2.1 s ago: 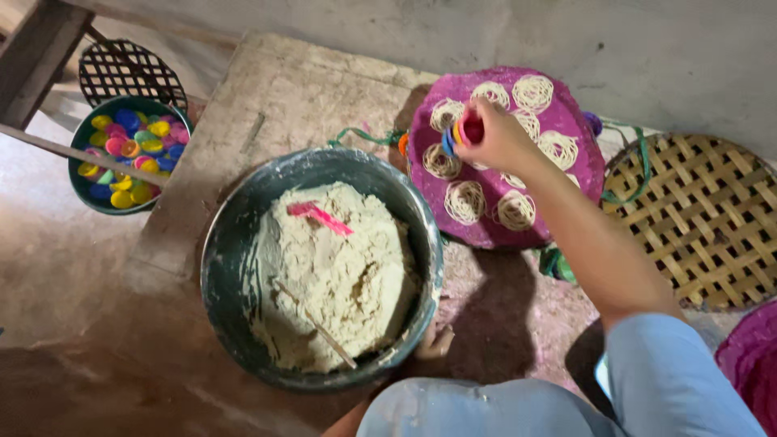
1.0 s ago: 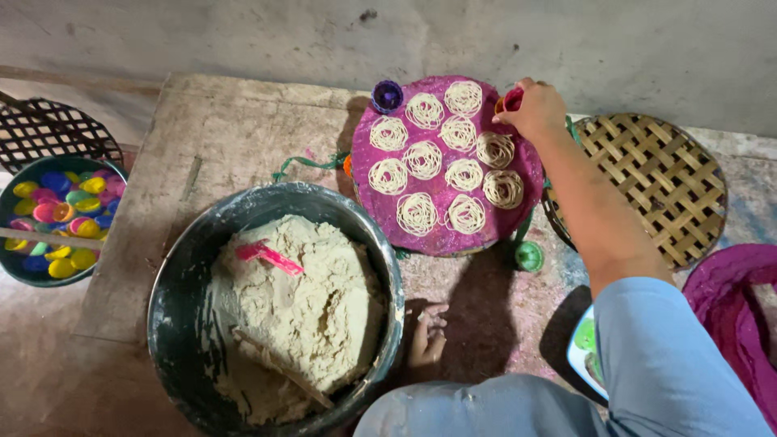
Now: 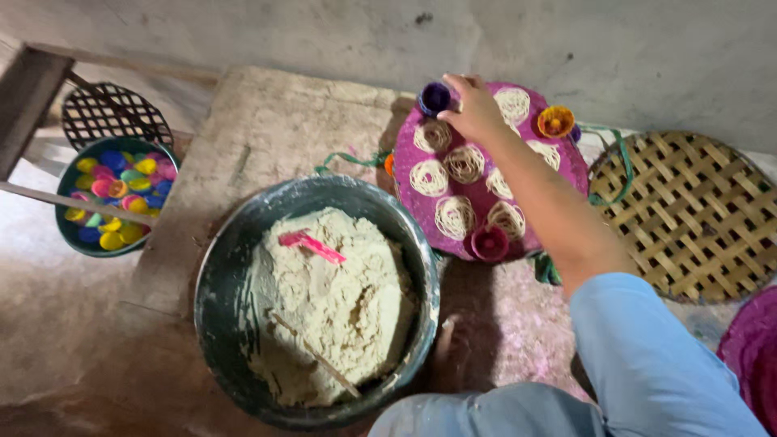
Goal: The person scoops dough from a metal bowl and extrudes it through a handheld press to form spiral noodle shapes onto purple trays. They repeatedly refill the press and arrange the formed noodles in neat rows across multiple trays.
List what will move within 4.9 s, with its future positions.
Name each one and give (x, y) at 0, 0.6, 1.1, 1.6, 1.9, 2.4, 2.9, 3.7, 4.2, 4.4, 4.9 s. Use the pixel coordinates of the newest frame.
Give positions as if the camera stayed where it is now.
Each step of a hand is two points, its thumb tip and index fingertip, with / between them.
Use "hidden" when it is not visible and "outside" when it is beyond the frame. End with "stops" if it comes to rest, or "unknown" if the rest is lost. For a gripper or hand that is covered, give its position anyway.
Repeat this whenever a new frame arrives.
small dark purple cup: (435, 98) (432, 90) (530, 144) (577, 273) (567, 269) stops
small blue cup: hidden hidden (508, 143) (501, 170) (438, 99) (433, 107) stops
round woven bamboo tray: (682, 216) (682, 216) (682, 216) (682, 216) (682, 216) (682, 216) (694, 222) (625, 339) (605, 341) (610, 342) (626, 347)
round purple mesh liner: (753, 352) (753, 352) (753, 352) (753, 352) (753, 352) (753, 352) (753, 352) (753, 352) outside outside outside
left hand: (470, 340)/(470, 311) (466, 339)/(461, 308) (480, 326)/(471, 289) (505, 167)/(493, 140) (440, 70)/(414, 65) (438, 85)/(412, 90) (590, 127)/(599, 108) (544, 354)/(535, 316) (531, 354)/(520, 323) (534, 358)/(521, 325) (540, 361)/(522, 329)
right hand: (430, 115)/(437, 64) (419, 103)/(429, 57) (528, 162)/(535, 124) (567, 287)/(581, 249) (628, 290)/(649, 262) (735, 301)/(753, 296) (769, 268)/outside outside outside outside outside

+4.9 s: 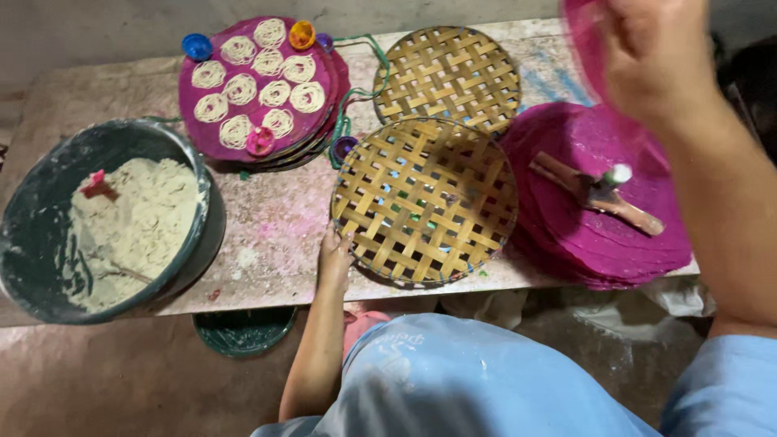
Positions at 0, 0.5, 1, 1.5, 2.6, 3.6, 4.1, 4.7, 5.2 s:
round woven bamboo tray: (424, 202) (388, 248) stops
round purple mesh liner: (589, 49) (451, 165) (427, 202) (420, 190) stops
handheld noodle press: (597, 194) (597, 194) (597, 194) (602, 177) (119, 301) (40, 268) (32, 260) (49, 241) (72, 232)
dough-covered flat spatula: (121, 269) (121, 269) (121, 269) (121, 269) hidden hidden (140, 252) (28, 193) (15, 215)
left hand: (351, 232)/(336, 213) (372, 209)/(348, 187) (360, 218)/(341, 186) (357, 220)/(342, 190) (38, 323)/(49, 295) (41, 254)/(3, 251) (38, 253)/(5, 244) (58, 224)/(24, 203) (75, 231)/(30, 206)
right hand: (614, 15)/(602, 16) (560, 124)/(569, 92) (530, 188)/(551, 163) (638, 192)/(641, 191) (146, 267)/(146, 257) (155, 234)/(144, 230) (161, 248)/(155, 249) (73, 180)/(86, 175) (87, 220)/(65, 193)

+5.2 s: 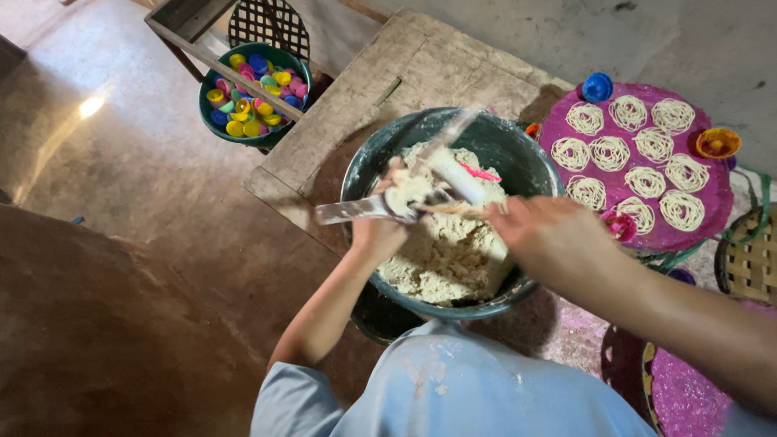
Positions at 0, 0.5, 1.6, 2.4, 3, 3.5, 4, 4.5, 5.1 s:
handheld noodle press: (403, 198) (379, 169) (421, 201) (426, 216) (410, 180) (375, 161) (581, 299) outside outside
dough-covered flat spatula: (459, 210) (464, 193) (493, 211) (454, 231) (474, 193) (442, 212) (463, 250) stops
left hand: (420, 209)/(412, 170) (408, 184)/(376, 142) (421, 191)/(406, 144) (429, 227)/(427, 185) (420, 180)/(406, 147) (396, 182)/(396, 152) (533, 324)/(556, 294) outside/(743, 419) outside
right hand: (498, 247)/(495, 209) (509, 234)/(490, 199) (516, 217)/(508, 215) (496, 242)/(485, 230) (490, 228)/(478, 205) (482, 239)/(472, 218) (727, 268)/(699, 185) outside outside

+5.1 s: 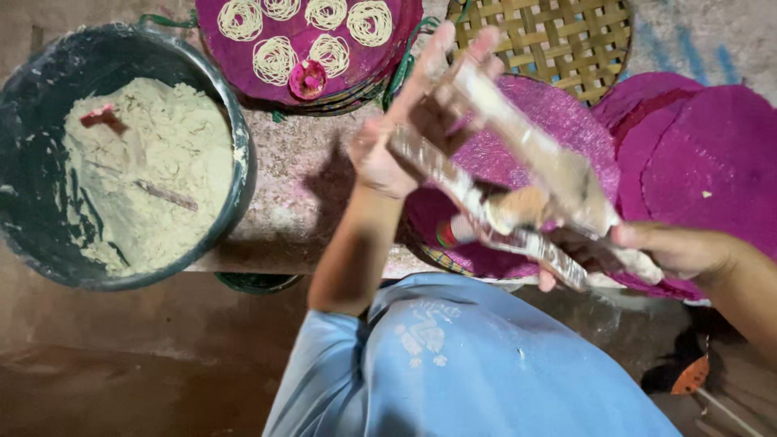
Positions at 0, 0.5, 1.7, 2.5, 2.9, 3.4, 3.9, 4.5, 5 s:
handheld noodle press: (522, 194) (504, 198) (499, 175) (488, 164) (463, 140) (466, 133) (474, 116) (495, 126) (492, 92)
left hand: (388, 156)/(459, 65) (391, 137)/(411, 114) (423, 120)/(458, 138) (373, 95)/(408, 49) (362, 72)/(379, 77) (367, 59)/(382, 64) (408, 89)/(439, 109) (386, 34)/(432, 27) (401, 18)/(419, 35)
right hand: (618, 233)/(551, 248) (570, 220)/(563, 247) (560, 199)/(541, 224) (545, 181)/(523, 219) (514, 156)/(513, 197) (514, 147)/(521, 184) (520, 135)/(512, 148) (549, 138)/(529, 182) (539, 104)/(545, 141)

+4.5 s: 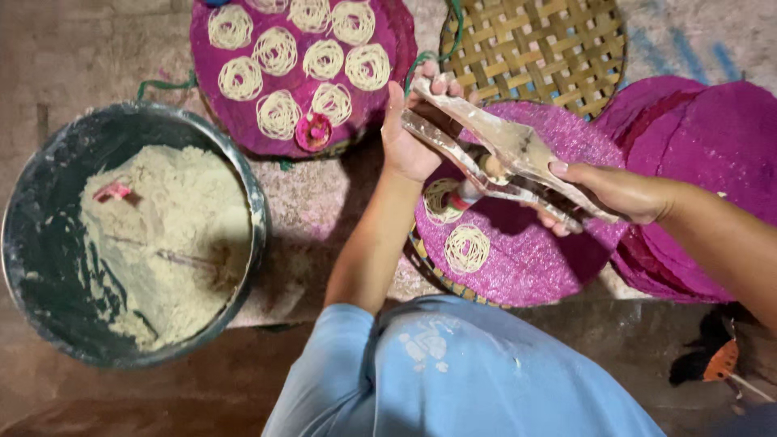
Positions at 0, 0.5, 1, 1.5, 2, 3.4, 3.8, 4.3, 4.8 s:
handheld noodle press: (504, 158) (496, 123) (497, 107) (514, 93) (543, 111) (554, 71) (588, 81) (583, 111) (591, 111)
left hand: (388, 85)/(431, 72) (398, 62)/(418, 76) (401, 49)/(421, 57) (446, 95)/(463, 108) (442, 26)/(479, 36) (492, 58)/(524, 82) (520, 52)/(529, 37) (538, 19)/(534, 55) (547, 16)/(541, 49)
right hand: (558, 162)/(542, 205) (545, 130)/(553, 161) (550, 114)/(560, 141) (560, 108)/(555, 124) (594, 120)/(582, 165) (603, 91)/(596, 101) (635, 112)/(614, 146) (628, 131)/(620, 151) (635, 128)/(626, 146)

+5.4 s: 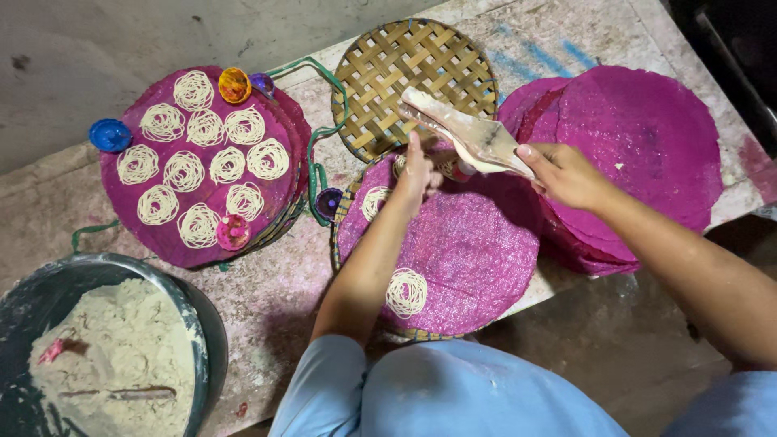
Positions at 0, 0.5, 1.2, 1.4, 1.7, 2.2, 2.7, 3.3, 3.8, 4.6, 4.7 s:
handheld noodle press: (476, 141) (533, 112) (447, 359) outside outside (217, 347) (182, 369) (194, 366) (190, 377) outside outside
white noodle spiral: (454, 168) (454, 168) (454, 168) (454, 168) (454, 168) (451, 160) (448, 154) (460, 156) (467, 145) hidden hidden
left hand: (412, 131)/(432, 138) (478, 143)/(469, 123) (452, 349)/(494, 308) outside outside (224, 402)/(241, 375) (230, 388)/(238, 360) (245, 382)/(245, 358) (243, 391)/(242, 369) outside outside
right hand: (523, 150)/(523, 176) (574, 143)/(560, 169) (530, 341)/(526, 252) (442, 429)/(441, 359) outside/(332, 406) (279, 223)/(234, 217) (467, 155)/(439, 141) (460, 155)/(458, 146) (472, 152)/(471, 136) (134, 349)/(71, 357) (149, 359)/(116, 356)

